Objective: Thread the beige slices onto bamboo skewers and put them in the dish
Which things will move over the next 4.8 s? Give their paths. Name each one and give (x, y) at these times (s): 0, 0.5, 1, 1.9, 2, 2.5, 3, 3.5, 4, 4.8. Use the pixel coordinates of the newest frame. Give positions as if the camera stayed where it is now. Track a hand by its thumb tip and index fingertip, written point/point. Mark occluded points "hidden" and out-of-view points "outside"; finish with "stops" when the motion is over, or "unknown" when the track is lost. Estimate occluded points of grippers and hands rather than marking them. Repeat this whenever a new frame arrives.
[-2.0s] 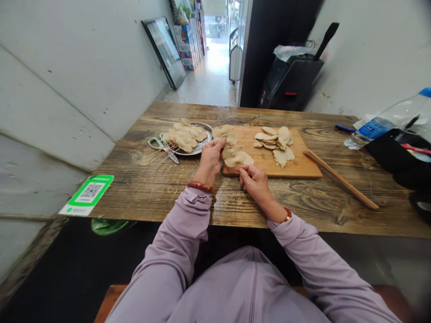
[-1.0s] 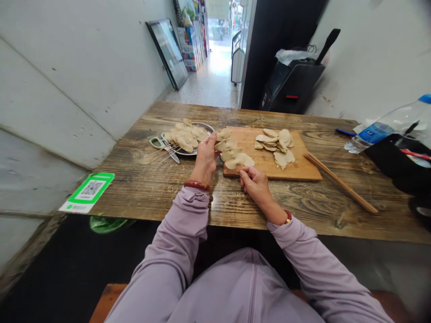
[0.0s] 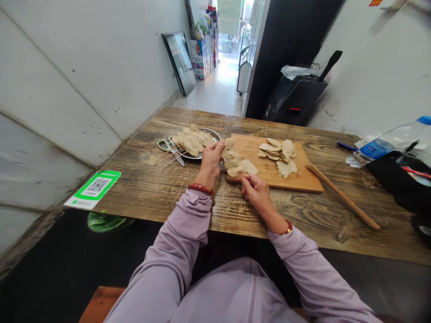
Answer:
bamboo skewer loaded with beige slices: (231, 155) (236, 153) (238, 153) (263, 140) (267, 140) (270, 146) (220, 135) (194, 143) (193, 143) (193, 137)
left hand: (228, 138)/(226, 143) (235, 144)/(232, 144) (232, 137)/(235, 143) (246, 149)/(243, 154) (254, 161)/(250, 162) (257, 178)/(254, 178) (202, 155)/(206, 157) (180, 157)/(181, 157) (177, 159)/(179, 162) (178, 158)/(172, 151)
right hand: (240, 178)/(240, 184) (242, 176)/(242, 182) (244, 174)/(242, 179) (256, 166)/(252, 168) (258, 165)/(254, 167) (254, 170)/(252, 169) (247, 175)/(242, 170) (245, 176)/(240, 173) stops

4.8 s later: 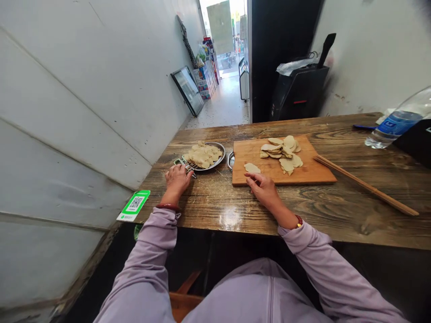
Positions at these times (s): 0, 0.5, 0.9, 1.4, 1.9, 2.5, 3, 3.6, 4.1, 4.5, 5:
bundle of bamboo skewers: (365, 185) (365, 185) (365, 185) (359, 178) (363, 176) (362, 178) (360, 178) (335, 174) (336, 174) (334, 175) (334, 182)
beige slice: hidden hidden hidden hidden hidden hidden hidden (279, 145) (270, 129) (257, 156) (264, 169)
left hand: (192, 172)/(187, 166) (226, 167)/(225, 157) (257, 177)/(257, 167) (280, 145)/(282, 139) (290, 139)/(293, 142) (265, 156)/(265, 155) (272, 138)/(270, 143) (283, 152)/(284, 146) (267, 123)/(269, 126) (262, 147)/(259, 154) (261, 163)/(264, 165)
right hand: (247, 179)/(242, 176) (238, 190)/(234, 192) (294, 164)/(291, 168) (339, 172)/(337, 169) (343, 169)/(341, 169) (341, 171)/(339, 170) (342, 170)/(340, 169) (317, 171)/(313, 167) (316, 172)/(312, 169) (317, 173)/(314, 171) (319, 178)/(316, 178)

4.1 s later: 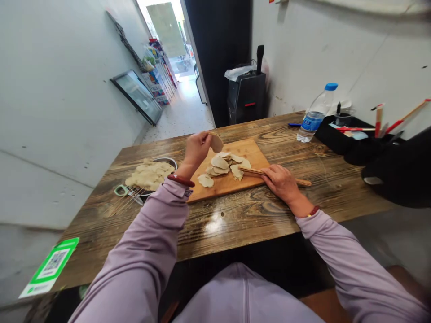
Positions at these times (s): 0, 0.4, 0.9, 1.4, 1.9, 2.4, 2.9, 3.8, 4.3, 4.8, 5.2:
bundle of bamboo skewers: (276, 176) (275, 177) (276, 183) (233, 178) (225, 182) (221, 181) (239, 182) (289, 178) stops
single bamboo skewer: hidden hidden hidden hidden (204, 178) (203, 176) (194, 177) (205, 181) (238, 181) (239, 174) (236, 177)
beige slice: (215, 142) (210, 170) (218, 182) stops
left hand: (210, 137)/(214, 139) (212, 161)/(211, 168) (214, 177)/(217, 178) (200, 172)/(204, 173) (194, 172)/(196, 178) (191, 176)/(193, 180) (174, 173)/(175, 177) (187, 173)/(186, 178) (199, 176)/(200, 175) (213, 178)/(212, 178) (212, 176)/(213, 179)
right hand: (263, 176)/(261, 172) (264, 176)/(262, 174) (266, 180)/(265, 180) (234, 174)/(235, 175) (221, 178)/(227, 183) (216, 181)/(225, 186) (234, 180)/(239, 182) (219, 179)/(216, 171) (228, 160)/(223, 163) (229, 157)/(224, 162) (225, 161)/(221, 166)

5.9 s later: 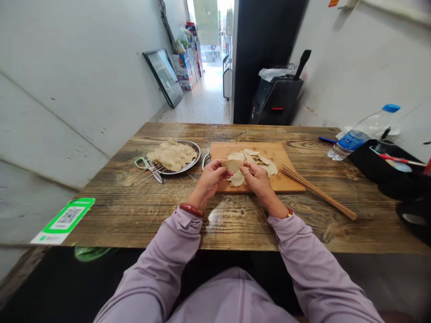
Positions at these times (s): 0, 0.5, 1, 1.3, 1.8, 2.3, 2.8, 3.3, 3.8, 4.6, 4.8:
single bamboo skewer: (253, 179) (253, 185) (243, 192) (244, 195) (244, 195) (245, 193) (246, 192) (246, 193) (245, 190) stops
beige slice: (233, 166) (228, 164) (220, 159) (219, 158) (220, 159) (221, 160) (221, 160) (223, 161) (224, 161) (221, 165) (221, 164)
left hand: (229, 168)/(225, 165) (231, 167)/(228, 167) (222, 163)/(219, 159) (222, 163)/(218, 160) (222, 163)/(219, 161) (222, 165)/(220, 159) (223, 165)/(221, 160) (225, 165)/(222, 161) (228, 166)/(222, 160) (222, 162)/(221, 163) (221, 163)/(220, 164)
right hand: (240, 168)/(238, 168) (243, 166)/(239, 166) (235, 178)/(227, 174) (234, 181)/(225, 171) (233, 182)/(225, 171) (233, 182)/(225, 171) (233, 181)/(224, 171) (233, 180)/(224, 170) (234, 179)/(226, 169) (234, 180)/(226, 172) (234, 180)/(226, 173)

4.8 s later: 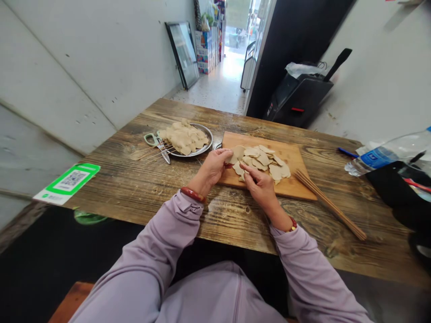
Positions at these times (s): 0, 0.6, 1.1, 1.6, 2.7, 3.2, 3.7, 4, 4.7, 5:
single bamboo skewer: (253, 185) (254, 186) (252, 182) (252, 185) (242, 183) (242, 183) (244, 187) (245, 186) (248, 185) (250, 182)
beige slice: (235, 155) (236, 157) (238, 154) (240, 155) (233, 147) (234, 150) (234, 150) (237, 151) (244, 157) (245, 157)
left hand: (235, 153)/(233, 155) (236, 155)/(233, 158) (238, 155)/(238, 160) (237, 155)/(237, 162) (233, 144)/(232, 148) (237, 148)/(234, 150) (235, 143)/(233, 149) (238, 144)/(235, 151) (247, 153)/(243, 162) (247, 153)/(244, 160)
right hand: (244, 174)/(237, 165) (244, 175)/(237, 167) (244, 174)/(237, 165) (243, 173)/(236, 168) (238, 175)/(234, 177) (238, 175)/(237, 181) (239, 174)/(238, 179) (238, 174)/(239, 179) (241, 169)/(242, 175) (243, 166)/(242, 173)

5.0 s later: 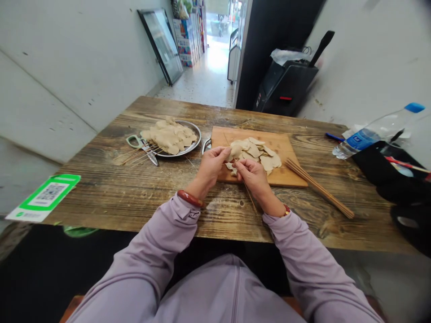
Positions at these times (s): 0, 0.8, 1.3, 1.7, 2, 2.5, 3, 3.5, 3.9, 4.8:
single bamboo skewer: (241, 177) (234, 174) (238, 173) (262, 158) (260, 158) (258, 159) (234, 169) (231, 175) stops
beige slice: (234, 152) (231, 150) (232, 156) (260, 142) (258, 142) (256, 143) (230, 161) (227, 165) stops
beige slice: (230, 165) (230, 165) (230, 165) (230, 165) (231, 161) (226, 154) (207, 140) stops
left hand: (235, 147)/(234, 155) (234, 149)/(231, 151) (239, 152)/(235, 154) (231, 154)/(231, 155) (227, 160)/(224, 158) (221, 151)/(217, 150) (208, 143)/(205, 139) (206, 138)/(204, 136) stops
right hand: (233, 161)/(233, 169) (230, 166)/(231, 174) (233, 164)/(234, 171) (258, 150)/(257, 154) (257, 152)/(254, 155) (255, 153)/(253, 157) (234, 172)/(232, 176) (230, 175)/(231, 181) stops

